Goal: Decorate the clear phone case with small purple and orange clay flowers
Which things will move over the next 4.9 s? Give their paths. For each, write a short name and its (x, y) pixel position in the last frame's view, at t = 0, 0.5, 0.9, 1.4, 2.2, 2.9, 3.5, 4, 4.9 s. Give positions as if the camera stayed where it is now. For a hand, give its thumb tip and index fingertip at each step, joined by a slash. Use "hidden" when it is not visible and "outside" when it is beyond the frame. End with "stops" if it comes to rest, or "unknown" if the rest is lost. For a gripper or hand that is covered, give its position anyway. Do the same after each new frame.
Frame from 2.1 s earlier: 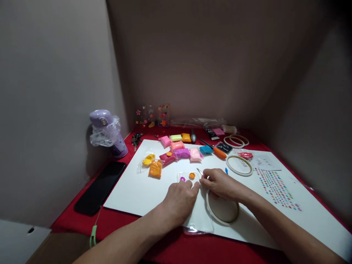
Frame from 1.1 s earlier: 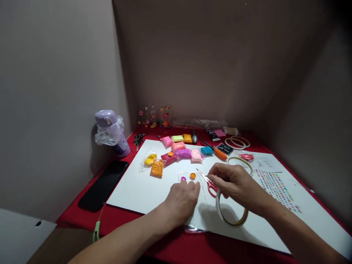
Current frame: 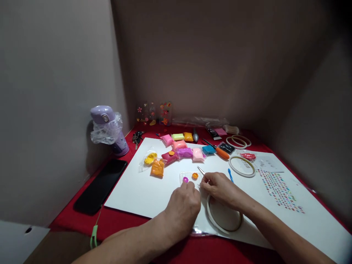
left hand: (188, 198)/(195, 201) (190, 198)/(196, 199) (193, 196)/(198, 194) (192, 198)/(198, 194) (192, 199)/(198, 195) (191, 199)/(198, 196) (191, 199)/(198, 196) (192, 196)/(198, 196) (193, 199)/(201, 190)
right hand: (204, 183)/(204, 189) (204, 184)/(203, 190) (204, 185)/(204, 191) (204, 184)/(204, 191) (203, 182)/(203, 190) (206, 181)/(209, 188) (207, 180)/(210, 187) (207, 180)/(210, 186) (206, 184)/(209, 188)

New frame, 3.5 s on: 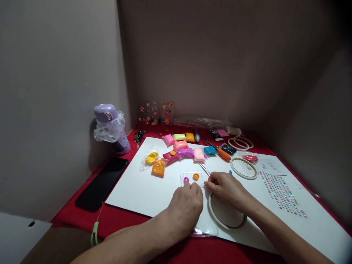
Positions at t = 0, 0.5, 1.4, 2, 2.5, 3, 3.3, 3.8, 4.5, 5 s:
thin white tape roll: (227, 209) (227, 209) (227, 211) (239, 209) (239, 207) (235, 210) (234, 211) (233, 212) (228, 215) (215, 221)
left hand: (192, 199)/(199, 196) (193, 196)/(199, 196) (194, 199)/(202, 190) (194, 198)/(201, 193) (192, 195)/(197, 193) (196, 194)/(201, 189) (197, 195)/(202, 188) (197, 195)/(203, 188) (185, 200)/(189, 202) (184, 205)/(185, 211)
right hand: (208, 181)/(211, 187) (209, 181)/(211, 187) (207, 184)/(210, 189) (214, 178)/(219, 187) (211, 175)/(220, 187) (208, 178)/(216, 187) (208, 179)/(216, 187) (207, 179)/(215, 188) (203, 183)/(210, 188) (194, 188)/(198, 193)

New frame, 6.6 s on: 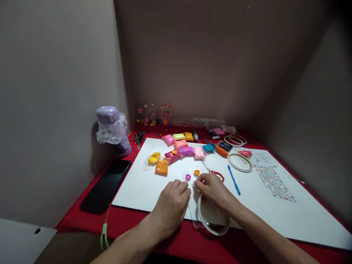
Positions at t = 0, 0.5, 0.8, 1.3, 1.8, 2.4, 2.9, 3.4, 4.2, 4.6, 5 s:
left hand: (186, 195)/(189, 199) (192, 195)/(193, 194) (192, 193)/(193, 191) (187, 194)/(188, 199) (186, 195)/(188, 199) (182, 190)/(190, 191) (189, 192)/(192, 192) (189, 192)/(191, 190) (187, 193)/(189, 196) (188, 192)/(191, 193) (188, 191)/(189, 196)

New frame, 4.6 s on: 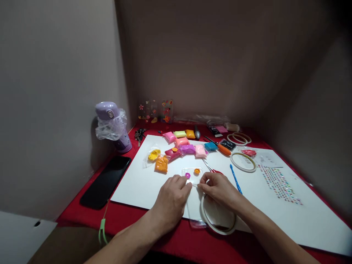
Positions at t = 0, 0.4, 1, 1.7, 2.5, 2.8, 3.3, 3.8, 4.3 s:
left hand: (187, 191)/(190, 192) (187, 189)/(187, 195) (186, 191)/(187, 197) (186, 191)/(187, 199) (185, 190)/(187, 197) (186, 191)/(187, 194) (187, 191)/(189, 194) (188, 191)/(190, 192) (189, 191)/(191, 190)

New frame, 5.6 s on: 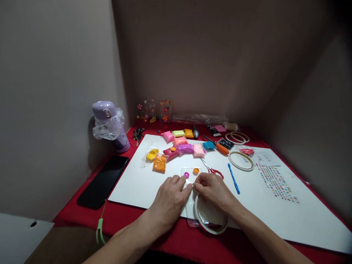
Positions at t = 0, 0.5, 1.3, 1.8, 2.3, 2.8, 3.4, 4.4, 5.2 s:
left hand: (188, 191)/(192, 187) (187, 190)/(189, 189) (187, 192)/(188, 193) (188, 193)/(192, 188) (188, 193)/(192, 187) (187, 193)/(192, 187) (187, 192)/(192, 187) (187, 191)/(186, 195) (187, 191)/(191, 184)

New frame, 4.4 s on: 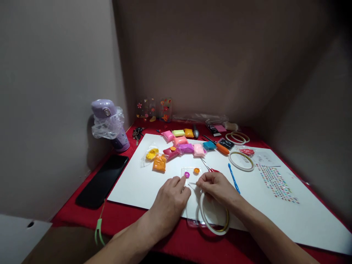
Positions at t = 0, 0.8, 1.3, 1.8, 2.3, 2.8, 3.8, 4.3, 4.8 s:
thin white tape roll: (215, 213) (214, 213) (213, 212) (214, 213) (214, 215) (219, 211) (209, 218) stops
left hand: (187, 191)/(186, 195) (187, 191)/(192, 184) (187, 191)/(191, 185) (187, 192)/(193, 185) (189, 193)/(192, 186) (188, 192)/(194, 185) (185, 191)/(186, 191) (186, 191)/(186, 196) (186, 191)/(186, 196)

